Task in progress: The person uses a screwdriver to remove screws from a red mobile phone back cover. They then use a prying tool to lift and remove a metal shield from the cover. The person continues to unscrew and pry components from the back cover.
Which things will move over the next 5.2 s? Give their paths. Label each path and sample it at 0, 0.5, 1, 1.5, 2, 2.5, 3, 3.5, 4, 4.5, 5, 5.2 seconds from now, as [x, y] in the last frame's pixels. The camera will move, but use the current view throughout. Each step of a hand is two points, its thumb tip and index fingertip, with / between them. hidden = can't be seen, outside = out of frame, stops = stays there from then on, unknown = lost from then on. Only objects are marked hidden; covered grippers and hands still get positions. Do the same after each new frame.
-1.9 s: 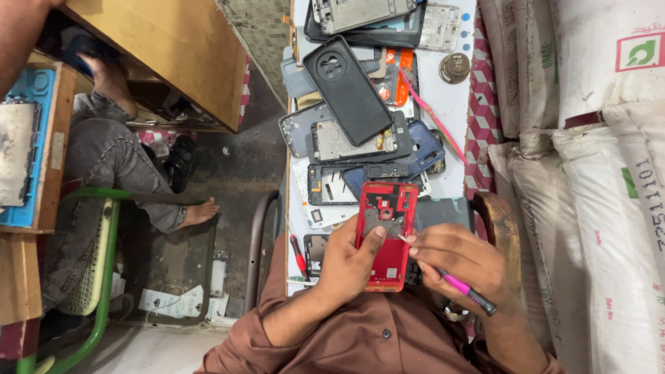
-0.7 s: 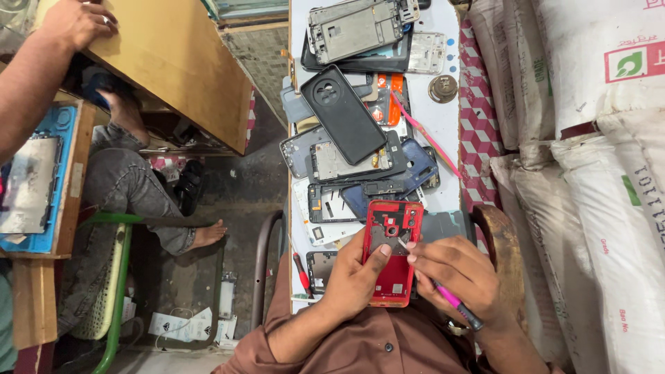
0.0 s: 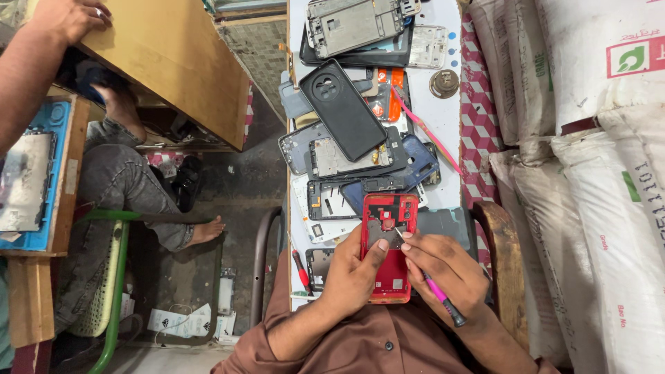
pink and black screwdriver: [429, 279] [433, 283] [434, 280] [436, 276] [438, 276] [443, 276] [447, 274] [446, 277] [462, 271] [458, 243] [442, 244] [438, 250]
left hand: [384, 242]/[392, 227] [384, 243]/[392, 228] [385, 243]/[393, 228] [387, 242]/[395, 229] [387, 242]/[395, 228] [387, 246]/[397, 229] [387, 245]/[397, 233] [386, 246]/[395, 235] [384, 245]/[394, 227] [388, 235]/[387, 216] [390, 245]/[359, 203] [400, 253]/[390, 230]
right hand: [411, 253]/[409, 243] [410, 258]/[412, 247] [410, 257]/[411, 244] [411, 257]/[412, 245] [413, 257]/[423, 245] [414, 255]/[423, 247] [419, 257]/[426, 249] [422, 258]/[429, 248] [435, 259]/[440, 239] [444, 234]/[425, 219] [415, 243]/[418, 224] [410, 249]/[414, 227]

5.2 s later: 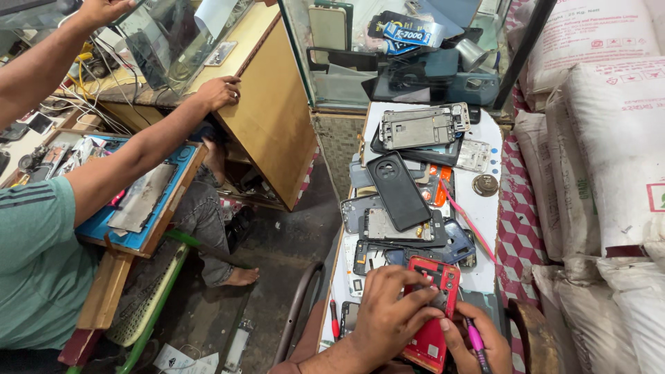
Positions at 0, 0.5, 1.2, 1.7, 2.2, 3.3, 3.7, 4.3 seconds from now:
red phone back cover: [428, 315] [424, 315] [426, 328] [424, 327] [425, 328] [440, 323] [448, 325] [456, 321]
pink and black screwdriver: [472, 331] [468, 333] [469, 342] [465, 341] [468, 341] [488, 338] [497, 345] [505, 346]
left hand: [439, 313]/[433, 289] [431, 303]/[429, 296] [425, 300]/[421, 292] [414, 294]/[409, 287] [408, 287]/[403, 281] [398, 288]/[394, 285] [416, 307]/[409, 302] [419, 309]/[412, 304]
right hand: [444, 324]/[450, 304] [441, 328]/[446, 306] [445, 337]/[447, 321] [441, 333]/[443, 318] [441, 334]/[444, 319] [462, 325]/[464, 310] [469, 326]/[475, 315] [477, 326]/[487, 317]

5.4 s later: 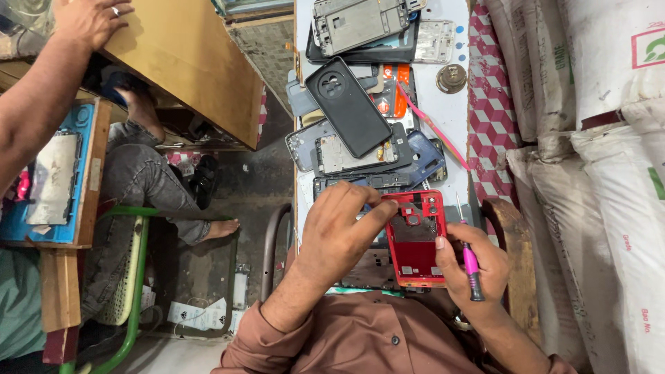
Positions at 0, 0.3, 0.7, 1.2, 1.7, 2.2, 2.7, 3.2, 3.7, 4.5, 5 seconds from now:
red phone back cover: [417, 239] [421, 237] [419, 240] [417, 242] [425, 237] [435, 229] [430, 233] [410, 233] [418, 248] [409, 253] [413, 252]
pink and black screwdriver: [469, 252] [471, 251] [472, 257] [467, 260] [476, 259] [487, 253] [484, 249] [478, 246] [461, 245] [518, 221] [468, 254]
left hand: [382, 219]/[390, 205] [398, 217]/[394, 207] [384, 221]/[392, 203] [388, 216]/[386, 206] [405, 225]/[401, 213] [401, 226]/[392, 196] [401, 224]/[384, 179] [400, 223]/[406, 199] [410, 236]/[414, 208] [400, 237]/[412, 214] [404, 241]/[407, 209]
right hand: [438, 240]/[447, 228] [442, 238]/[452, 227] [442, 242]/[451, 230] [438, 244]/[450, 233] [444, 240]/[455, 227] [454, 236]/[469, 225] [453, 237]/[460, 224] [441, 233]/[456, 208] [435, 235]/[440, 226] [500, 197]/[501, 191] [424, 239]/[444, 233]

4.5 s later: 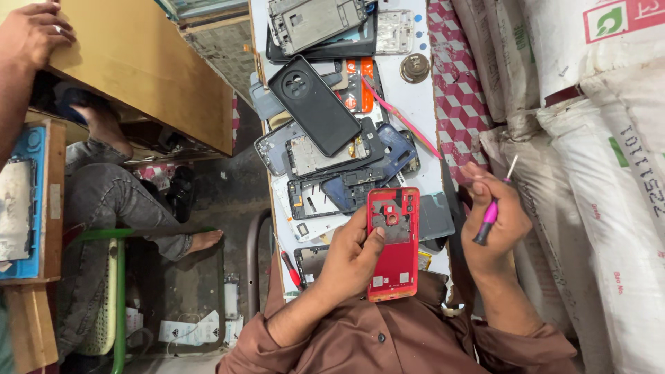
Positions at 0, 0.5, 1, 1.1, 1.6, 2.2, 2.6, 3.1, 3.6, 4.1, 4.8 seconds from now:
pink and black screwdriver: [496, 204] [448, 242] [447, 243] [448, 242] [453, 243] [451, 247] [461, 250] [467, 245] [470, 243] [448, 247] [467, 240]
left hand: [382, 230]/[393, 205] [385, 233]/[387, 200] [389, 237]/[391, 206] [392, 237]/[391, 203] [389, 238]/[389, 205] [389, 234]/[387, 204] [375, 224]/[380, 201] [380, 229]/[384, 208] [375, 227]/[382, 205] [381, 229]/[385, 207] [387, 229]/[393, 202]
right hand: [477, 181]/[478, 175] [404, 229]/[423, 222] [410, 227]/[422, 226] [413, 227]/[425, 227] [416, 227]/[431, 229] [416, 232]/[429, 234] [425, 230]/[437, 233] [436, 230]/[446, 217] [439, 237]/[444, 219] [406, 235]/[416, 231] [425, 225]/[436, 211]

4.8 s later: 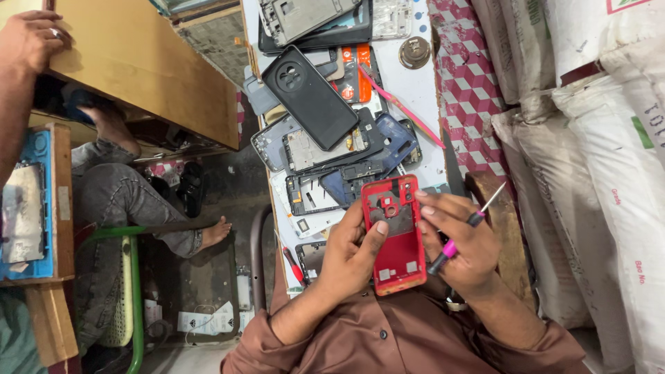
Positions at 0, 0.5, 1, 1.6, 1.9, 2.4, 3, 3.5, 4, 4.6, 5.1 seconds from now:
red phone back cover: [394, 235] [395, 240] [399, 249] [384, 240] [391, 249] [395, 252] [382, 245] [391, 254] stops
pink and black screwdriver: [463, 233] [452, 246] [444, 250] [444, 257] [444, 254] [438, 252] [431, 259] [442, 257] [438, 256] [441, 251] [434, 250]
left hand: [382, 224]/[387, 196] [356, 223]/[406, 209] [365, 247]/[414, 212] [347, 244]/[386, 191] [359, 251]/[402, 200] [370, 257]/[406, 204] [343, 234]/[393, 195] [362, 243]/[405, 216] [367, 241]/[407, 221] [363, 234]/[405, 219] [368, 232]/[406, 224]
right hand: [420, 219]/[430, 205] [394, 234]/[410, 225] [394, 240]/[403, 236] [392, 245]/[403, 244] [391, 242]/[404, 240] [391, 246]/[402, 245] [391, 260]/[394, 255] [390, 248]/[403, 250] [393, 248]/[405, 252] [392, 241]/[404, 244] [393, 242]/[401, 248]

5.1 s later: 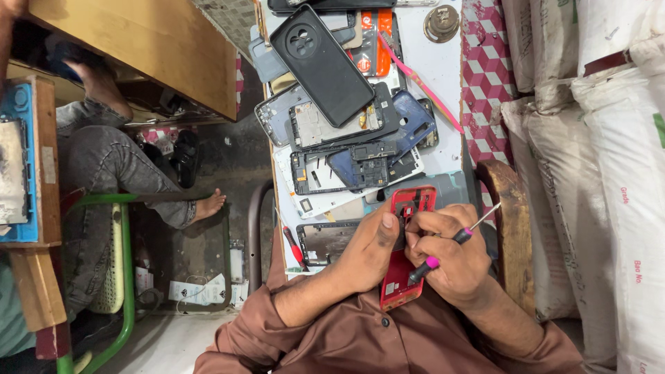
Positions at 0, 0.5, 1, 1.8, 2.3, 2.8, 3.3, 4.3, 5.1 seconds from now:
red phone back cover: [407, 248] [400, 241] [392, 228] stops
pink and black screwdriver: [452, 244] [460, 242] [458, 266] [442, 271] [441, 276] [441, 274] [443, 273] [432, 271] [439, 273]
left hand: [384, 220]/[420, 215] [374, 215]/[420, 201] [349, 209]/[412, 181] [355, 217]/[415, 184] [356, 220]/[393, 214] [352, 213]/[393, 211] [353, 210]/[395, 208] [346, 208]/[387, 212] [360, 231]/[359, 200]
right hand: [407, 232]/[418, 240] [412, 236]/[424, 231] [469, 277]/[436, 235] [433, 262]/[416, 240] [429, 253]/[415, 240] [430, 253]/[415, 239] [433, 259]/[418, 237] [416, 246]/[411, 236] [416, 271]/[412, 239]

